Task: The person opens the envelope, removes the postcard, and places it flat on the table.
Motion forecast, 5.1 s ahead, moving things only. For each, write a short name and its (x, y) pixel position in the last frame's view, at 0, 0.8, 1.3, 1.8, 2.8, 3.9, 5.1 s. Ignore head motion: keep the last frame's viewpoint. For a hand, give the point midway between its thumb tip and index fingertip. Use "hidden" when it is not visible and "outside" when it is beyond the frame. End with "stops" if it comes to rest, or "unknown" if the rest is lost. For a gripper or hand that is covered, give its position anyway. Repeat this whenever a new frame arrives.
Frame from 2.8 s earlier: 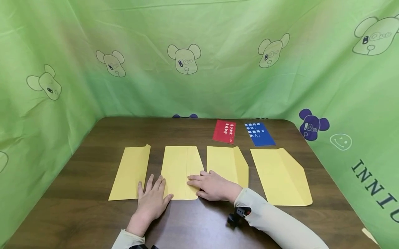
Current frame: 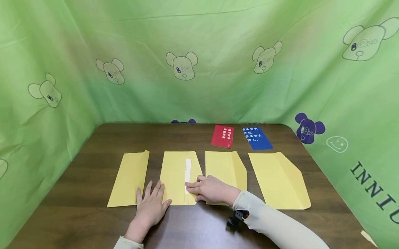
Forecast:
white TIME WILL TELL postcard: (188, 176) (189, 176) (190, 177) (189, 178) (189, 179) (189, 178) (202, 175)
right hand: (201, 195) (206, 196) (204, 196) (207, 197) (209, 179) (205, 184) (226, 176)

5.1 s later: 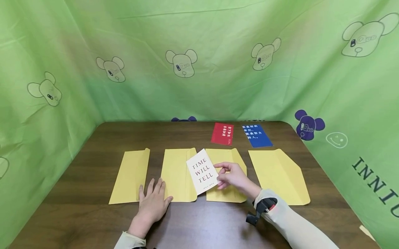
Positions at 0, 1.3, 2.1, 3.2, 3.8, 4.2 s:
white TIME WILL TELL postcard: (203, 172) (195, 136) (192, 132) stops
right hand: (226, 173) (216, 143) (210, 139) (211, 139) (211, 135) (203, 143)

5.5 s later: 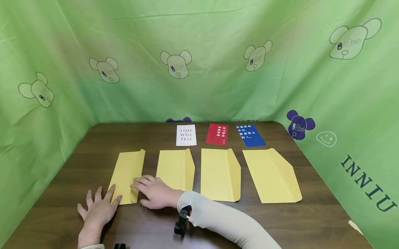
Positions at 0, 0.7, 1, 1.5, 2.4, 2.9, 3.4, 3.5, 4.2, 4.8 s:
right hand: (146, 193) (149, 200) (153, 200) (152, 201) (145, 200) (147, 198) (149, 198) (150, 197) (154, 197) (156, 175)

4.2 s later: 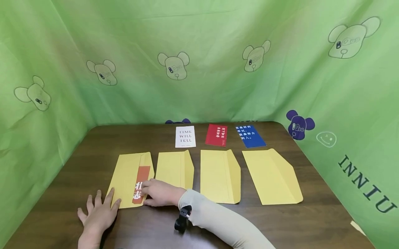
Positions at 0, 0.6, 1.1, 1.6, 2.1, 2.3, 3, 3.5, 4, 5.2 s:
orange postcard: (141, 185) (141, 184) (140, 183) (140, 182) (140, 183) (140, 182) (139, 181) (139, 180) (144, 179) (150, 180)
right hand: (154, 199) (156, 178) (159, 175) (153, 184) (151, 188) (151, 189) (150, 187) (153, 184) (162, 182) (174, 181)

